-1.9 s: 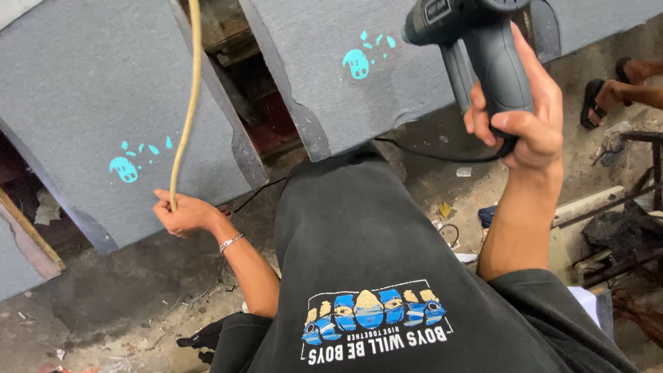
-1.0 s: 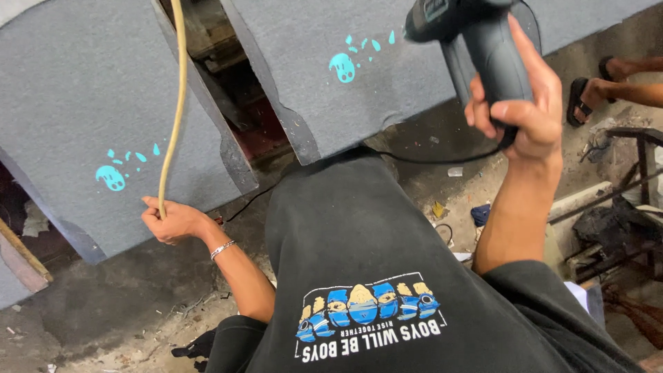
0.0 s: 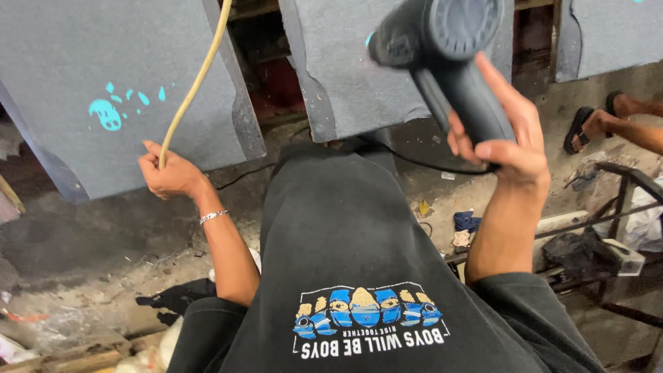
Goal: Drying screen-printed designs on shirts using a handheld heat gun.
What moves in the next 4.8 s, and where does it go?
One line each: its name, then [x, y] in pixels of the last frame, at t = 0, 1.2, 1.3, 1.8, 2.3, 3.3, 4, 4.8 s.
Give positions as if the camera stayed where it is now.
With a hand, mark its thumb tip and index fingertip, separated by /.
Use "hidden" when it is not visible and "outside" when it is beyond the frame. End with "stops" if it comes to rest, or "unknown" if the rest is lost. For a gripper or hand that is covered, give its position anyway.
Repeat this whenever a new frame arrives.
black heat gun: [448, 60] [444, 69] [409, 72] [213, 166] [168, 140] [176, 145] [167, 148] [163, 107]
beige extension cord with socket: [199, 83] [261, 53] [232, 75] [4, 149] outside [5, 116] [31, 126] [35, 119]
left hand: [145, 146]/[165, 165] [199, 124]/[207, 131] [178, 131]/[187, 150] outside outside/[2, 218] outside/[5, 215] outside outside
right hand: [481, 150]/[478, 54] [503, 124]/[472, 82] [474, 114]/[444, 78] [250, 252]/[245, 157] [203, 223]/[193, 129] [207, 226]/[202, 134] [204, 237]/[202, 143] [197, 192]/[196, 97]

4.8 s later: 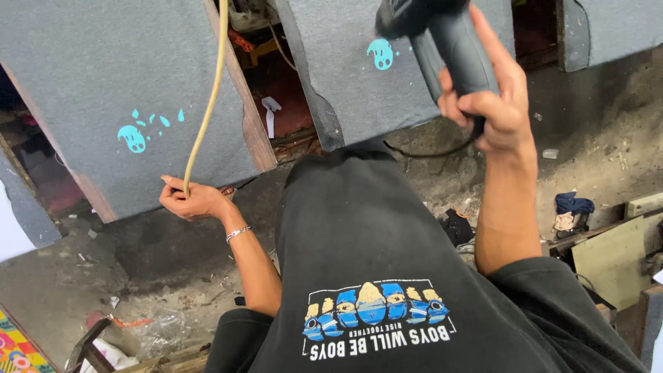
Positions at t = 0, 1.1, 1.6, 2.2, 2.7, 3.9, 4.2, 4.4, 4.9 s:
black heat gun: [443, 26] [486, 33] [528, 43] [558, 48] [457, 45] [362, 98] [210, 152] [128, 131] [99, 159]
beige extension cord with socket: [213, 95] [216, 97] [195, 91] [211, 95] [202, 114] [167, 121] [77, 155] [8, 196] outside
left hand: [167, 181]/[180, 186] [167, 180]/[179, 187] [166, 182]/[178, 189] [169, 182]/[180, 188] [169, 183]/[181, 188] [131, 207]/[158, 217] [26, 249]/[59, 250] outside/[3, 269] outside
right hand: [466, 109]/[474, 13] [498, 106]/[518, 12] [529, 104]/[554, 18] [548, 72]/[555, 37] [470, 113]/[476, 22] [419, 183]/[391, 109] [271, 220]/[233, 137] [191, 216]/[165, 122] [135, 240]/[129, 147]

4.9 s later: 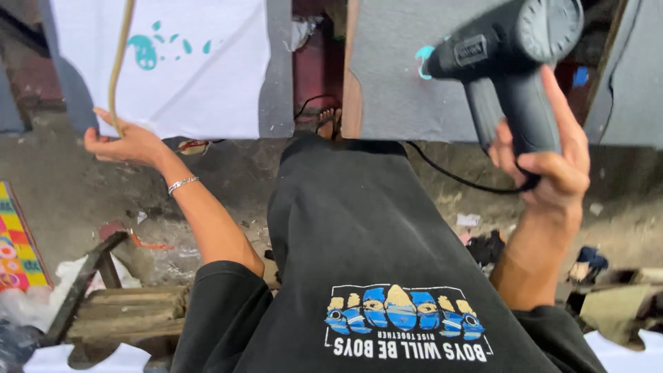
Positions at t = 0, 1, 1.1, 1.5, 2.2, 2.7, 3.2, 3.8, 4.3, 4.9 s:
black heat gun: [513, 64] [503, 102] [514, 102] [518, 112] [547, 114] [533, 103] [546, 92] [558, 74] [578, 86] [555, 93]
beige extension cord with socket: [119, 62] [109, 53] [120, 49] [126, 53] [122, 49] [121, 52] [139, 29] outside outside outside
left hand: [99, 114]/[97, 127] [102, 116]/[82, 141] [105, 117]/[84, 142] [106, 117]/[85, 141] [109, 119]/[87, 142] [110, 116]/[86, 138] stops
right hand: [527, 160]/[550, 64] [502, 163]/[537, 74] [501, 158]/[544, 70] [511, 184]/[551, 97] [526, 148]/[564, 71] [526, 136]/[543, 69] [528, 158]/[581, 84] [538, 147]/[590, 72] [550, 153]/[609, 80] [539, 178]/[582, 100]

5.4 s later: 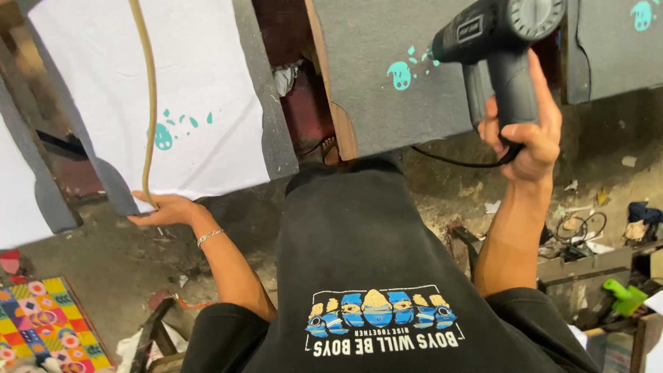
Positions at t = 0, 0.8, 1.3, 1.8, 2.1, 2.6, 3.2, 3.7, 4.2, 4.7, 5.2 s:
black heat gun: [504, 50] [535, 53] [442, 57] [476, 99] [331, 159] [136, 160] [99, 157] [116, 184] [87, 165] [100, 172] [90, 154]
beige extension cord with socket: [153, 98] [151, 110] [156, 126] [145, 153] [153, 156] [38, 160] [47, 139] [15, 172] [52, 158] [36, 153] [46, 155]
left hand: [135, 195]/[126, 218] [135, 195]/[125, 219] [138, 195]/[127, 217] [137, 193]/[124, 213] [129, 222]/[133, 221] outside outside outside outside outside outside
right hand: [504, 131]/[524, 51] [532, 130]/[561, 51] [477, 127]/[473, 42] [492, 196]/[500, 127] [369, 241]/[359, 154] [186, 228]/[166, 151] [131, 233]/[121, 152] [141, 260]/[133, 172] [116, 245]/[113, 163] [128, 248]/[121, 162] [113, 227]/[111, 145]

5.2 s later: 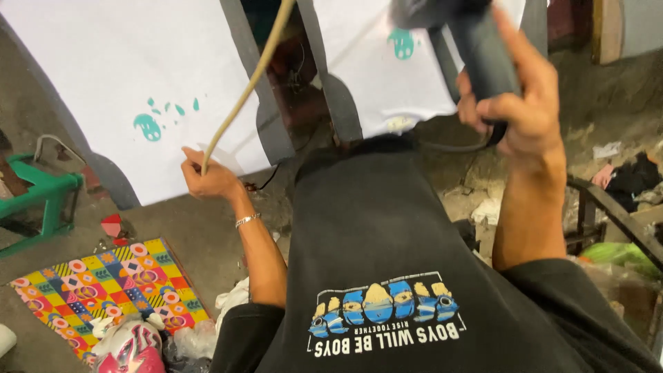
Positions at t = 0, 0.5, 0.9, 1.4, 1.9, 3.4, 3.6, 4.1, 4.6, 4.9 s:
black heat gun: [466, 26] [460, 57] [467, 66] [493, 32] [505, 31] [563, 16] [583, 18] [487, 98] [496, 62] [497, 11]
beige extension cord with socket: [252, 83] [247, 85] [252, 89] [250, 90] [252, 91] [260, 59] [257, 58] [256, 65] [256, 72] [256, 83]
right hand: [483, 117]/[487, 15] [493, 146]/[485, 46] [510, 151]/[499, 51] [503, 107]/[518, 5] [523, 104]/[532, 4] [569, 87]/outside [587, 91]/outside [529, 179]/[525, 96] [521, 153]/[527, 69] [513, 105]/[529, 5]

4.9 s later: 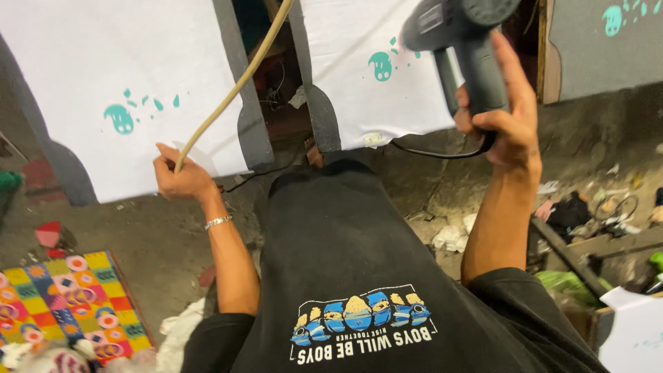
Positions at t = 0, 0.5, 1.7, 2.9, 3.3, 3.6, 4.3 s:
black heat gun: [466, 36] [480, 60] [47, 128] [45, 133] [52, 135] [69, 132] [82, 149]
beige extension cord with socket: [240, 83] [233, 90] outside outside outside outside outside
left hand: [159, 145]/[179, 163] [149, 167]/[169, 188] outside outside outside outside outside
right hand: [478, 117]/[491, 35] [501, 142]/[507, 75] [82, 221]/[82, 130] [70, 237]/[77, 133] [72, 238]/[90, 136] [84, 232]/[106, 132] [103, 244]/[116, 154]

